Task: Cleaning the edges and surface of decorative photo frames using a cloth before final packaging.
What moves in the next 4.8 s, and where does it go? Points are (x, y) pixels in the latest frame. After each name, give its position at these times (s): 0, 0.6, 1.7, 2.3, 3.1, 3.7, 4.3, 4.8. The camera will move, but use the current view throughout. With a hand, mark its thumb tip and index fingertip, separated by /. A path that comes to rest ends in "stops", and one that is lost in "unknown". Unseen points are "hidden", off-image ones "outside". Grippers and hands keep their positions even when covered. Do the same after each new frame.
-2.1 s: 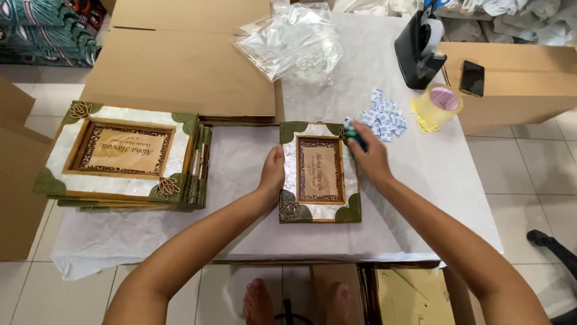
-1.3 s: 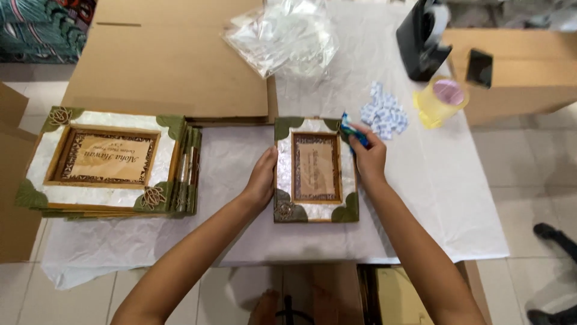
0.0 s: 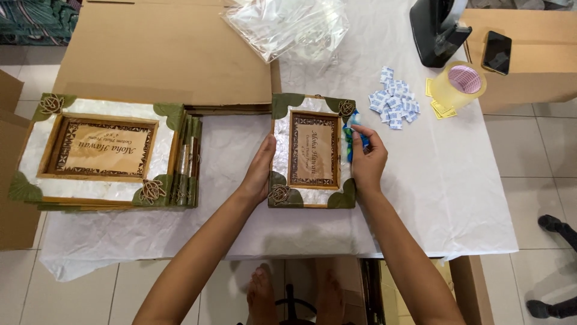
blue patterned cleaning cloth: (352, 134) (342, 127) (349, 149) (356, 149) (359, 138) (352, 134) (361, 151) (369, 166)
right hand: (355, 133)/(353, 124) (342, 152)/(337, 131) (343, 153)/(342, 147) (346, 146)/(349, 141) (355, 135)/(349, 126) (353, 136)/(344, 127) (357, 151)/(352, 142) (372, 164)/(367, 155)

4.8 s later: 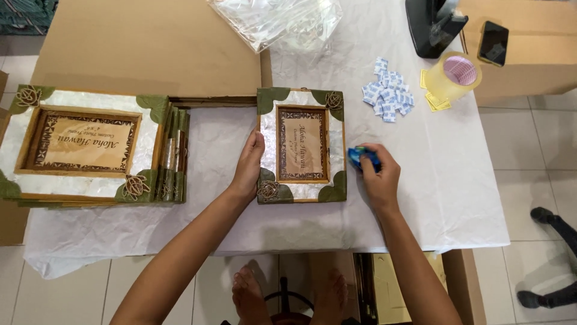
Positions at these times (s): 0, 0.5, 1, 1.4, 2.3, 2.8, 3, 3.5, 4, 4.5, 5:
blue patterned cleaning cloth: (362, 158) (369, 162) (366, 162) (345, 168) (349, 159) (347, 152) (342, 157) (342, 161) (342, 155) (341, 153) (345, 141)
left hand: (260, 134)/(258, 120) (266, 132)/(261, 122) (273, 134)/(267, 123) (271, 137)/(268, 121) (273, 136)/(270, 118) (273, 136)/(273, 119) (274, 136)/(274, 121) (270, 136)/(274, 124) (272, 137)/(272, 124) (280, 141)/(269, 122) (283, 143)/(267, 116)
right hand: (365, 156)/(360, 147) (362, 156)/(368, 155) (362, 155)/(364, 156) (337, 166)/(339, 160) (336, 156)/(342, 154) (342, 156)/(342, 145) (336, 160)/(334, 153) (341, 162)/(333, 153) (341, 158)/(335, 153) (340, 157)/(333, 149) (346, 146)/(339, 137)

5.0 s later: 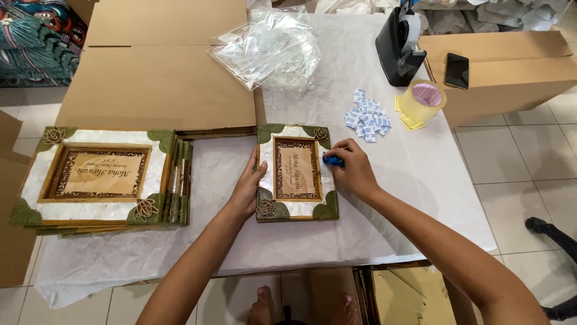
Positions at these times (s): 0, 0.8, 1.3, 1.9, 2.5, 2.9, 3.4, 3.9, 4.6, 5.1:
blue patterned cleaning cloth: (333, 160) (334, 145) (350, 153) (340, 152) (329, 149) (330, 147) (329, 155) (329, 169) (330, 182) (341, 185)
right hand: (334, 164)/(327, 157) (334, 149)/(328, 140) (350, 157)/(345, 148) (341, 156)/(333, 148) (332, 152)/(323, 144) (333, 152)/(327, 145) (331, 161)/(324, 151) (333, 173)/(324, 165) (331, 185)/(323, 178) (339, 189)/(334, 181)

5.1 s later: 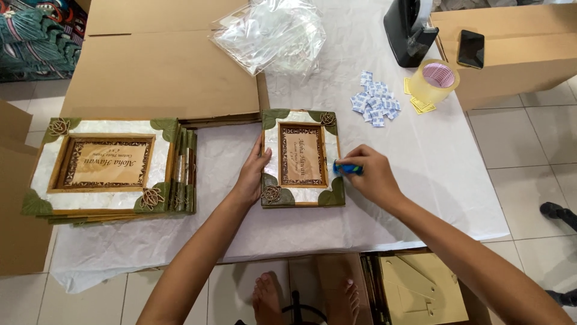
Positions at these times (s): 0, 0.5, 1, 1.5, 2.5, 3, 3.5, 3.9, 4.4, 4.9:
white photo frame with green corners: (303, 157) (303, 158) (304, 158) (309, 158) (324, 156) (322, 155) stops
blue patterned cleaning cloth: (347, 169) (340, 177) (347, 170) (356, 149) (283, 126) (289, 141) (335, 130) (309, 126) (309, 123) (313, 117)
left hand: (278, 147)/(265, 126) (277, 148)/(264, 128) (278, 149)/(265, 131) (247, 142)/(269, 140) (282, 161)/(280, 139) stops
right hand: (345, 172)/(339, 165) (340, 182)/(332, 173) (338, 176)/(338, 164) (349, 162)/(347, 144) (282, 133)/(277, 121) (292, 138)/(282, 126) (338, 135)/(339, 111) (287, 141)/(281, 117) (306, 132)/(302, 110) (308, 129)/(303, 118)

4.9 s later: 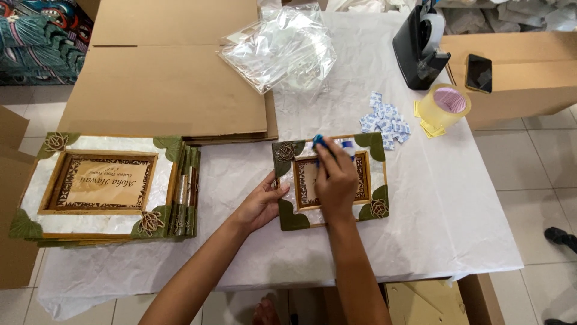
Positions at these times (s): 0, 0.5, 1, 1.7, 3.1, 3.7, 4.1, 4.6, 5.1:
blue patterned cleaning cloth: (326, 145) (344, 146) (342, 152) (344, 145) (361, 143) (327, 151) (357, 145) (318, 146) (348, 156)
right hand: (320, 157)/(316, 146) (345, 155)/(344, 136) (347, 158)/(345, 145) (338, 158)/(334, 145) (352, 155)/(356, 136) (335, 166)/(326, 152) (354, 159)/(348, 149) (320, 166)/(309, 150) (357, 162)/(345, 155)

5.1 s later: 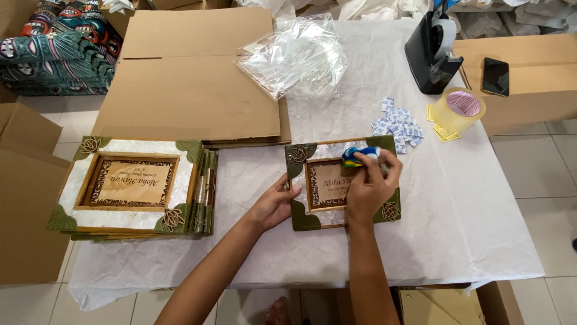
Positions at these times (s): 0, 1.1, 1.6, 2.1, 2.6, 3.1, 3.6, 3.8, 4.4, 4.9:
blue patterned cleaning cloth: (358, 156) (370, 155) (328, 162) (354, 173) (322, 179) (333, 172) (365, 186) (341, 190) (363, 190) (331, 193)
right hand: (367, 163)/(356, 156) (376, 163)/(376, 146) (327, 169)/(320, 160) (363, 175)/(355, 165) (329, 184)/(317, 178) (322, 183)/(322, 176) (365, 193)/(365, 183) (339, 199)/(337, 188) (366, 197)/(366, 188) (330, 203)/(326, 192)

